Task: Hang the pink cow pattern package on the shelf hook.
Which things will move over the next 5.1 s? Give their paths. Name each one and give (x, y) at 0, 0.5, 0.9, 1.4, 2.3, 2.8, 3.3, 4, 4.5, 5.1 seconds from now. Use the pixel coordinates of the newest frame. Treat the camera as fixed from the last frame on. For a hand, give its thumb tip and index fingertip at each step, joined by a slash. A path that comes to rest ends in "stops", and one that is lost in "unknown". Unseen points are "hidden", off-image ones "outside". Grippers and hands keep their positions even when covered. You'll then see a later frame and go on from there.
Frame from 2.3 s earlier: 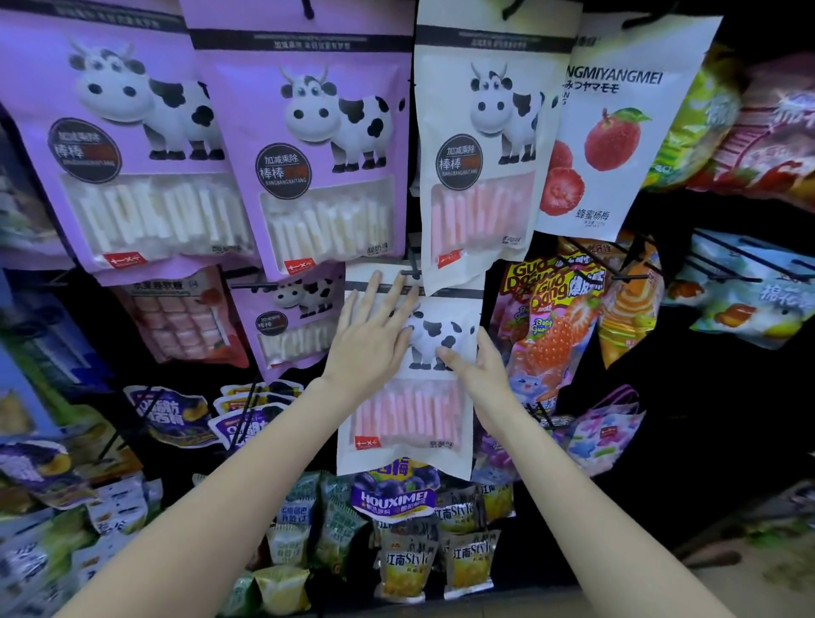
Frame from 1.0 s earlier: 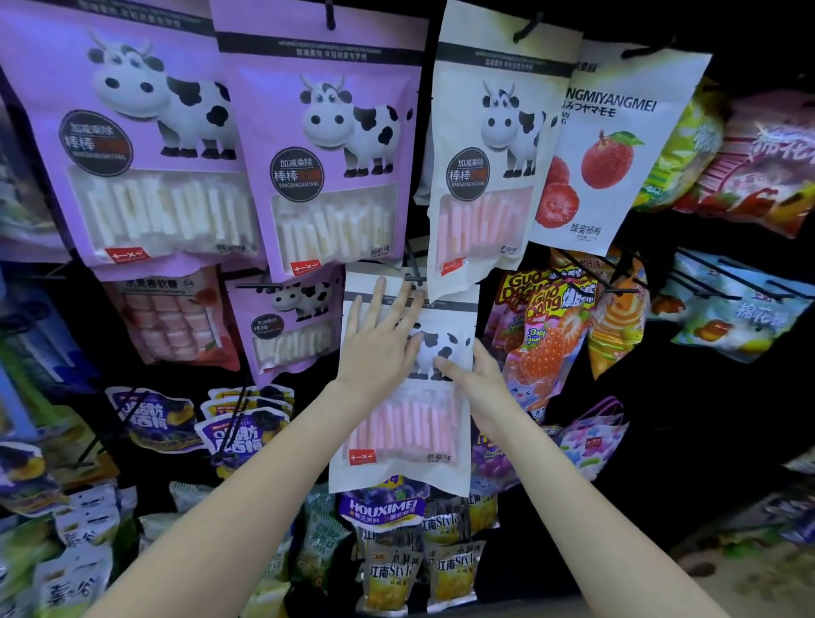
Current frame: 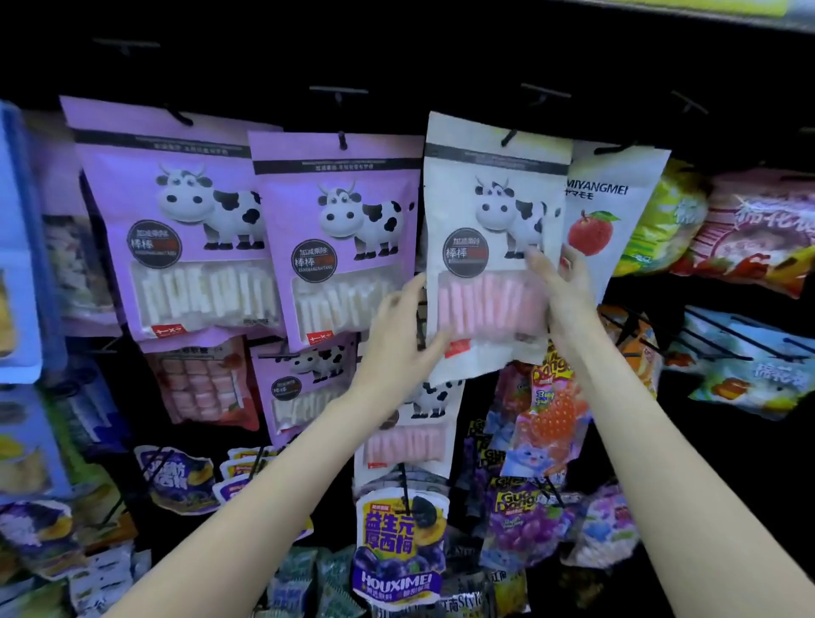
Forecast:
white cow package with pink candy sticks: (494, 248) (472, 470) (428, 451) (432, 436) (411, 400) stops
purple cow pattern package: (341, 238) (341, 238) (341, 238) (341, 238) (341, 238) (347, 234) (347, 232) (178, 453) (238, 512) (269, 437)
left hand: (450, 320)/(426, 266) (421, 447)/(398, 380) (416, 419)/(419, 382) (413, 398)/(420, 363) (383, 394)/(395, 362) (290, 333)/(274, 279) (300, 300)/(258, 239) (180, 414)/(119, 324) (230, 462)/(239, 400) (275, 410)/(292, 370)
right hand: (520, 247)/(541, 240) (494, 465)/(491, 447) (449, 444)/(448, 420) (453, 435)/(456, 409) (480, 385)/(488, 352) (378, 257)/(415, 218) (386, 231)/(408, 201) (269, 418)/(301, 339) (294, 464)/(302, 407) (318, 404)/(330, 358)

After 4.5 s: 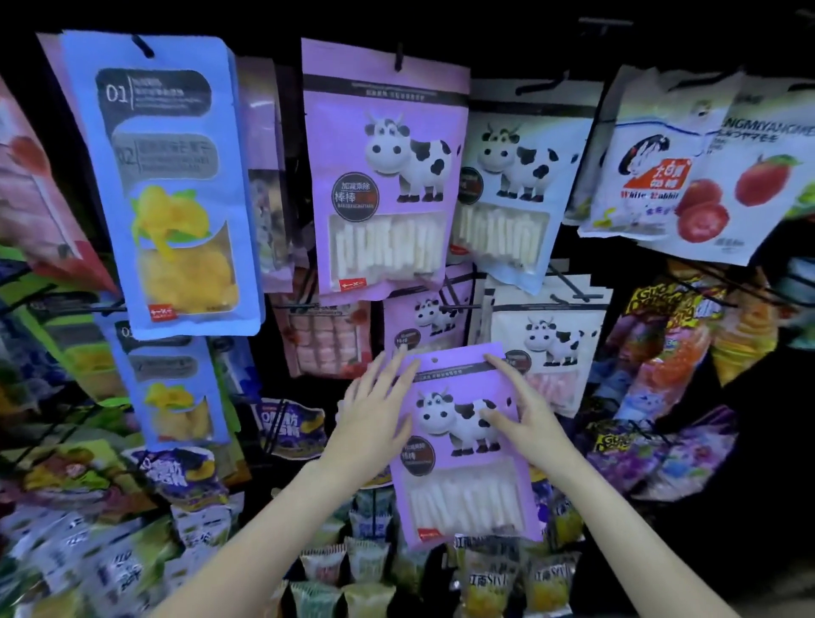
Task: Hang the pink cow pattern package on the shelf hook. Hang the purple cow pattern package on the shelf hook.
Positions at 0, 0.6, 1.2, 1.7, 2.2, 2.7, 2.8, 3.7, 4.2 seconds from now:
purple cow pattern package: (458, 446) (460, 381) (468, 390) (481, 377) (480, 393) (467, 394) (471, 392) (453, 335) (453, 335)
purple cow pattern package: (385, 172) (385, 172) (385, 172) (385, 172) (385, 172) (385, 172) (385, 172) (391, 178) (461, 274)
left hand: (414, 406)/(418, 349) (442, 359)/(447, 321) (446, 351)/(450, 315) (446, 346)/(440, 315) (452, 347)/(446, 317) (455, 352)/(443, 320) (453, 350)/(442, 321) (386, 232)/(333, 157) (419, 338)/(396, 269)
right hand: (476, 406)/(482, 354) (484, 352)/(493, 308) (491, 359)/(493, 313) (494, 350)/(497, 305) (498, 355)/(502, 310) (487, 362)/(491, 313) (492, 357)/(493, 311) (428, 181)/(464, 156) (518, 230)/(502, 226)

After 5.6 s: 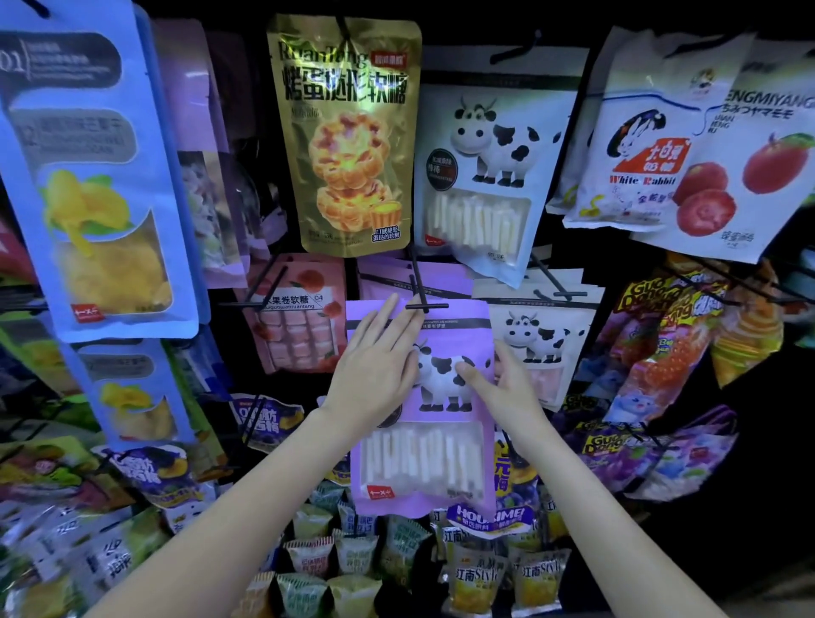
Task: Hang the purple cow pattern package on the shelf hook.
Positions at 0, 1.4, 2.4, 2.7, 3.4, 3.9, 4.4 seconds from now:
purple cow pattern package: (423, 405) (392, 338) stops
left hand: (411, 347)/(413, 317) (37, 282)/outside outside outside outside outside outside
right hand: (457, 360)/(465, 351) (145, 226)/(154, 192) outside outside outside outside outside

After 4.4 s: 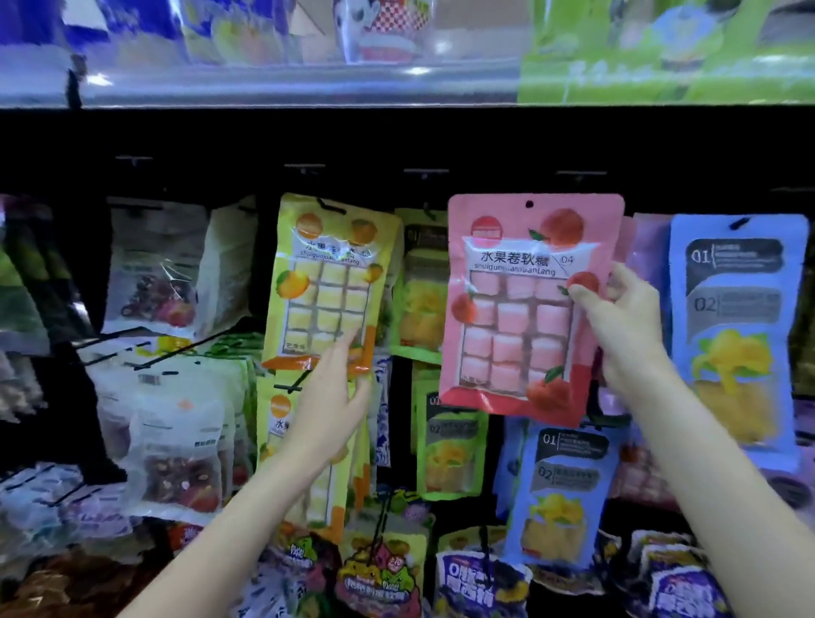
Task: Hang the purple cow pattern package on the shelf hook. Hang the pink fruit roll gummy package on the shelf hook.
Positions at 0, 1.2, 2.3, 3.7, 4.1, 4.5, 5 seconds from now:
pink fruit roll gummy package: (528, 306) (558, 325) (530, 292) stops
green mango snack package: (452, 440) (452, 440) (452, 440) (443, 442) (457, 522) (447, 373) (428, 313)
left hand: (365, 370)/(359, 318) (505, 301)/(493, 239) (343, 324)/(334, 284) (335, 425)/(348, 397) (345, 417)/(354, 392) (402, 325)/(385, 269) (401, 267)/(375, 209)
right hand: (571, 287)/(573, 264) (617, 280)/(618, 240) (445, 337)/(435, 312) (454, 418)/(464, 416) (462, 463)/(476, 472) (459, 287)/(457, 286) (456, 220)/(437, 200)

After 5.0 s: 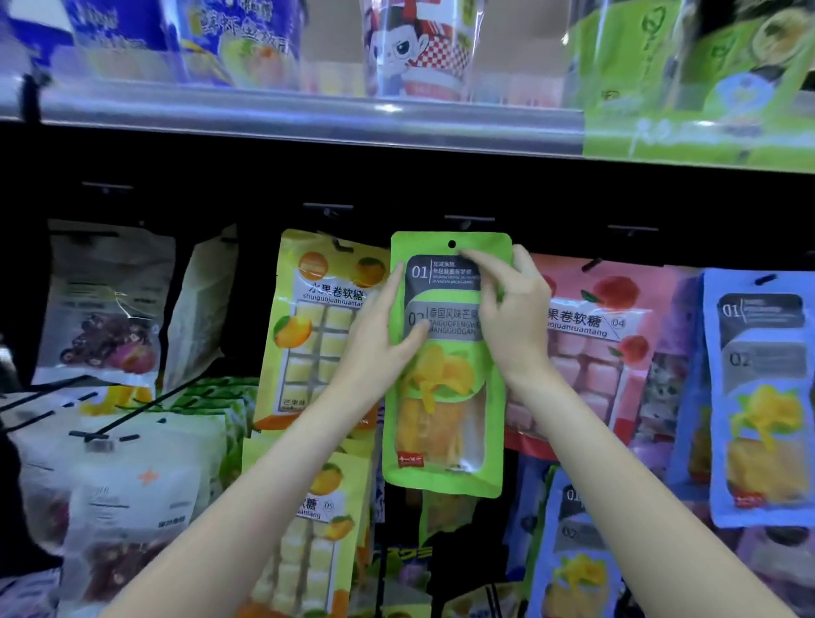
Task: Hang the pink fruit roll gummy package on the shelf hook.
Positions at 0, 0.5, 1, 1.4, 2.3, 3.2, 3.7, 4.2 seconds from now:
green mango snack package: (448, 363) (429, 358) (413, 304) (418, 309) (433, 323) (433, 323) hidden hidden
green mango snack package: (448, 512) (448, 512) (448, 512) (448, 512) (469, 481) (471, 408) (458, 368) (441, 348)
left hand: (430, 317)/(400, 252) (460, 353)/(402, 277) (393, 350)/(383, 305) (398, 367)/(394, 318) (435, 444)/(433, 446) (400, 305)/(393, 273) (440, 297)/(426, 244) (302, 325)/(254, 292)
right hand: (492, 268)/(469, 245) (476, 283)/(465, 257) (473, 363)/(480, 337) (439, 384)/(430, 358) (515, 493)/(500, 477) (499, 315)/(492, 264) (498, 282)/(494, 239) (428, 366)/(423, 332)

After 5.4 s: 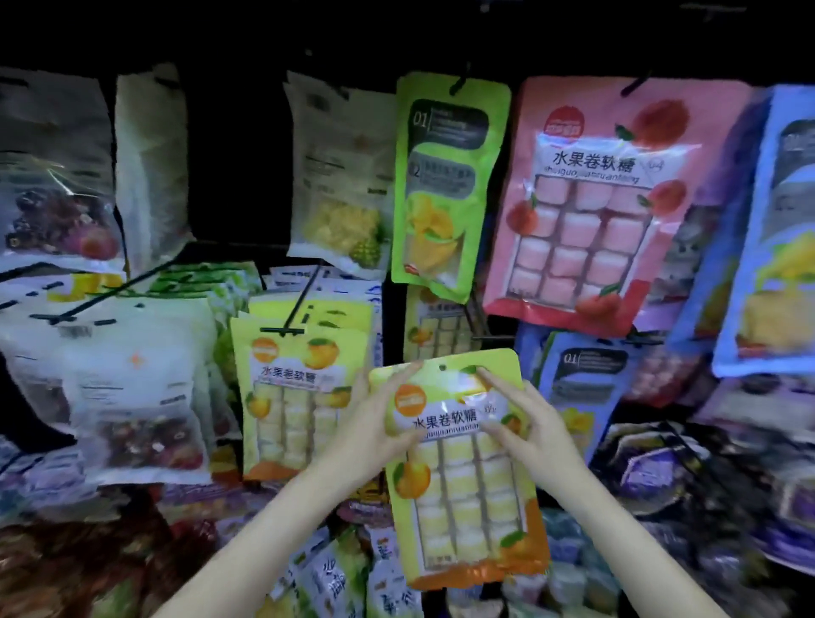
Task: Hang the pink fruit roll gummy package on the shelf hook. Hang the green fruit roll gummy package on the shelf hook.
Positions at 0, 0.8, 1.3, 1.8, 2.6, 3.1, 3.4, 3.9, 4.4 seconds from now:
yellow-green fruit roll gummy package: (461, 469) (486, 417) (462, 399) (446, 336) stops
yellow-green fruit roll gummy package: (299, 398) (299, 398) (299, 398) (299, 398) (304, 414) (294, 399) (298, 401) (365, 481) (484, 445)
left hand: (429, 420)/(426, 349) (459, 382)/(467, 337) (433, 369)/(444, 328) (279, 421)/(288, 397) (236, 419)/(221, 371) (245, 431)/(230, 379) (239, 438)/(226, 387) (295, 436)/(278, 372) (454, 411)/(447, 343)
right hand: (470, 418)/(471, 361) (504, 386)/(515, 341) (490, 364)/(488, 323) (395, 401)/(407, 361) (336, 350)/(350, 367) (349, 365)/(361, 365) (345, 368)/(361, 360) (403, 382)/(417, 400) (528, 377)/(517, 370)

